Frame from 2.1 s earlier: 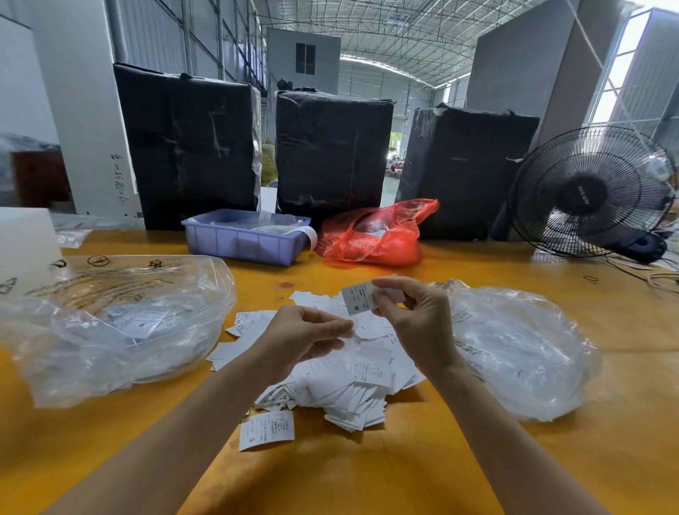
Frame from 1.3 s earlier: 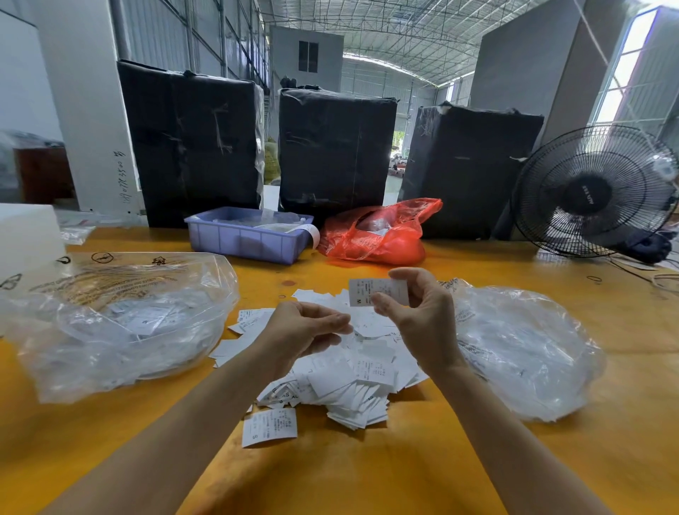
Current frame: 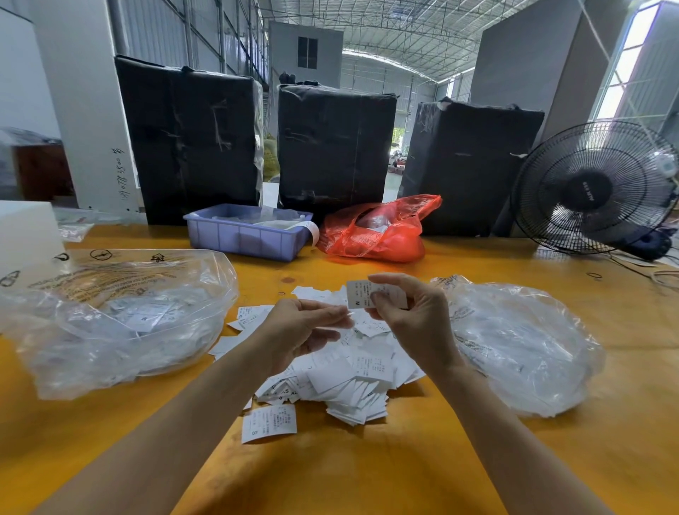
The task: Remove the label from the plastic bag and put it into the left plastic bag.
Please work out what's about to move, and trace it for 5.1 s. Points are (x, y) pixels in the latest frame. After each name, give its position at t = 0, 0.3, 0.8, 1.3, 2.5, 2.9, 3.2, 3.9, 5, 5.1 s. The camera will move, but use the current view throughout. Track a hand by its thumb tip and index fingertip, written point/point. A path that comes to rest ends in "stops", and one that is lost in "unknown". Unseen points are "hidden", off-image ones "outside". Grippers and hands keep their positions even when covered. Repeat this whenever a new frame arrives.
white printed label: (375, 295) (370, 299) (363, 320) (367, 312) (363, 336) (359, 334) (354, 309) (355, 311) (350, 340) (343, 336)
small clear plastic sleeve: hidden hidden hidden hidden hidden hidden (344, 317) (348, 315) (350, 337) (343, 333)
left hand: (349, 309)/(350, 314) (349, 314)/(349, 317) (347, 317)/(346, 319) (344, 306)/(345, 312) (349, 315)/(350, 320) (358, 320)/(357, 326) (347, 304)/(346, 313) (339, 294)/(348, 309) (351, 319)/(350, 327) (345, 317)/(343, 323)
right hand: (372, 294)/(368, 276) (370, 296)/(364, 281) (357, 323)/(352, 300) (364, 308)/(363, 304) (351, 332)/(355, 326) (344, 334)/(360, 299) (357, 311)/(352, 283) (367, 296)/(353, 288) (363, 313)/(356, 310) (363, 313)/(358, 312)

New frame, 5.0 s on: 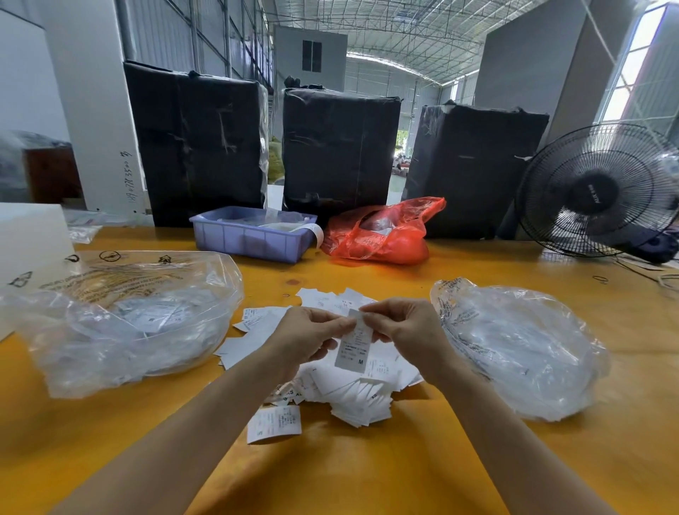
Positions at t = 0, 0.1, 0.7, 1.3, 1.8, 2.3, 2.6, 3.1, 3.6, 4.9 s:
white printed label: hidden hidden hidden hidden hidden hidden hidden hidden (336, 375) (375, 314)
small clear plastic sleeve: hidden hidden hidden hidden hidden (359, 319) (347, 329) hidden hidden hidden
left hand: (356, 321)/(355, 329) (350, 318)/(347, 325) (132, 299)/(128, 299) (245, 274)/(240, 265) (368, 320)/(366, 318) (351, 326)/(351, 319) (353, 321)/(349, 329) (323, 302)/(321, 307) (328, 306)/(319, 310) (348, 321)/(347, 322)
right hand: (367, 315)/(360, 312) (368, 315)/(362, 314) (433, 285)/(427, 280) (476, 341)/(483, 343) (461, 285)/(450, 293) (363, 298)/(356, 334) (349, 328)/(349, 334) (320, 396)/(322, 364) (308, 396)/(317, 364) (370, 312)/(369, 307)

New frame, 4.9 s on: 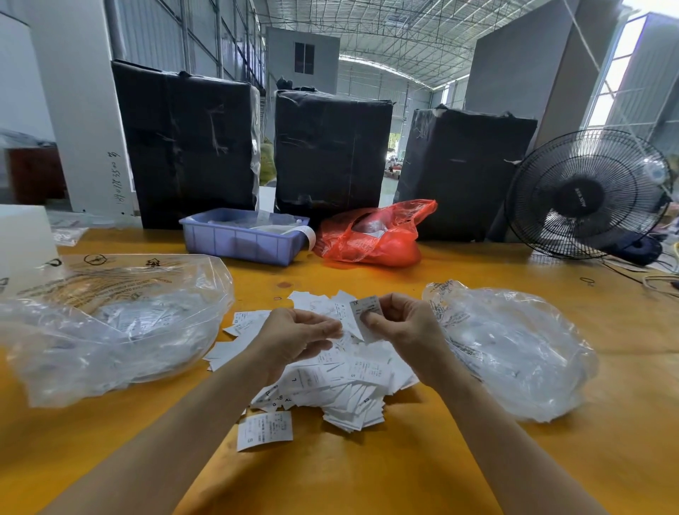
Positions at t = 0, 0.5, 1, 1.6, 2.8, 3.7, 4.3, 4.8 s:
white printed label: (367, 317) (361, 325) (359, 341) (349, 324) (328, 336) (325, 344) (334, 341) (248, 285)
small clear plastic sleeve: hidden hidden hidden (342, 327) (328, 336) (327, 341) (336, 338) (250, 277)
left hand: (340, 324)/(340, 326) (345, 327)/(345, 331) (347, 338)/(344, 341) (347, 320)/(345, 330) (329, 307)/(331, 316) (333, 305)/(339, 316) (331, 333)/(326, 338) (242, 283)/(237, 289)
right hand: (362, 315)/(361, 311) (357, 320)/(357, 330) (344, 344)/(350, 328) (354, 326)/(365, 297) (332, 337)/(333, 307) (345, 318)/(344, 330) (349, 323)/(349, 324) (359, 318)/(355, 318)

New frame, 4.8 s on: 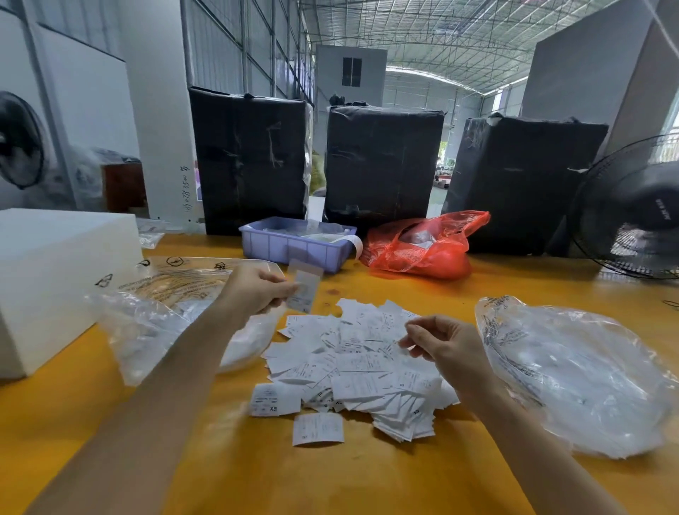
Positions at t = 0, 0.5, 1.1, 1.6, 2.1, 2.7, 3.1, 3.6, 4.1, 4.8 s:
white printed label: hidden hidden hidden hidden hidden (364, 387) (382, 349) (410, 316) (409, 321) (409, 323)
small clear plastic sleeve: hidden hidden hidden hidden (400, 339) (345, 302) (355, 307) hidden hidden hidden
left hand: (297, 288)/(292, 293) (183, 296)/(179, 297) (368, 332)/(364, 326) (379, 342)/(382, 336) (408, 326)/(404, 337) (352, 308)/(346, 312) (364, 313)/(358, 316) (391, 350)/(388, 345) (388, 329)/(387, 339) (389, 340)/(387, 345)
right hand: (409, 328)/(405, 328) (496, 309)/(488, 311) (523, 355)/(516, 349) (520, 318)/(530, 333) (387, 333)/(403, 347) (345, 406)/(346, 366) (385, 349)/(390, 350) (412, 314)/(413, 312) (408, 320)/(409, 317) (408, 321)/(408, 316)

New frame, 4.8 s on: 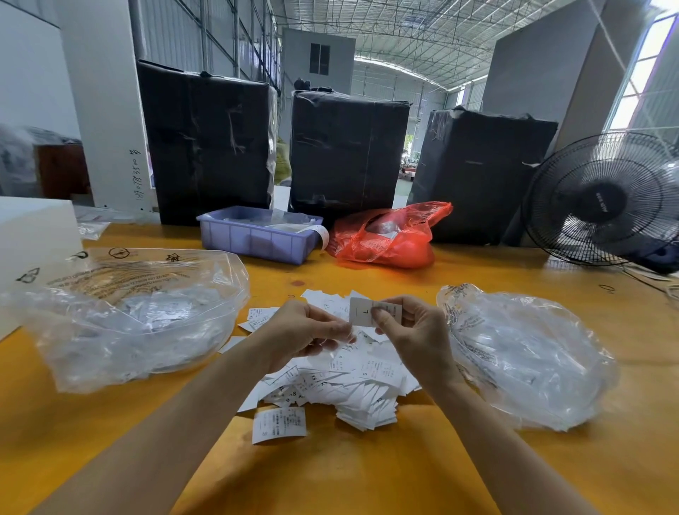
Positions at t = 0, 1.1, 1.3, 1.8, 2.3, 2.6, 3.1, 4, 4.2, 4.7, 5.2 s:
white printed label: (373, 313) (360, 328) (356, 323) (338, 341) (341, 342) (340, 343) (340, 334) hidden hidden hidden hidden
small clear plastic sleeve: hidden hidden (349, 329) (338, 341) (342, 340) (342, 340) (343, 330) hidden hidden hidden hidden
left hand: (354, 330)/(352, 336) (361, 327)/(357, 330) (361, 330)/(352, 324) (354, 310)/(344, 314) (354, 308)/(349, 314) (356, 310)/(351, 316) (342, 323)/(335, 329) (175, 266)/(164, 276) (279, 279)/(272, 284) (334, 319)/(334, 312) (341, 317)/(343, 309)
right hand: (373, 311)/(372, 306) (363, 336)/(361, 303) (373, 315)/(372, 301) (348, 338)/(342, 309) (358, 322)/(356, 310) (356, 326)/(354, 321) (365, 320)/(360, 320) (445, 295)/(438, 291) (482, 350)/(495, 342) (488, 341)/(472, 340) (497, 300)/(498, 299)

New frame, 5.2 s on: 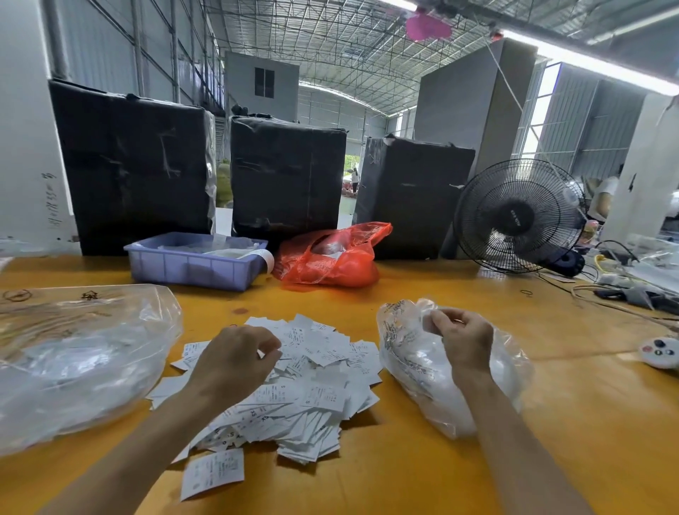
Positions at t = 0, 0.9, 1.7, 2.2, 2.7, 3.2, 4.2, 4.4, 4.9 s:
white printed label: hidden hidden (340, 351) (325, 332) (324, 336) (324, 335) (322, 339) (320, 345) (321, 339)
left hand: (281, 345)/(283, 336) (283, 356)/(270, 351) (290, 363)/(284, 356) (294, 351)/(290, 352) (299, 351)/(298, 356) (298, 359)/(301, 356) (296, 359)/(297, 357) (294, 359)/(296, 358) (298, 362)/(301, 360)
right hand: (429, 314)/(431, 313) (301, 383)/(316, 366) (327, 363)/(334, 367) (319, 337)/(322, 331) (319, 338)/(321, 334) (318, 339)/(319, 333) (315, 342)/(317, 337) (312, 351)/(315, 344) (314, 342)/(317, 337)

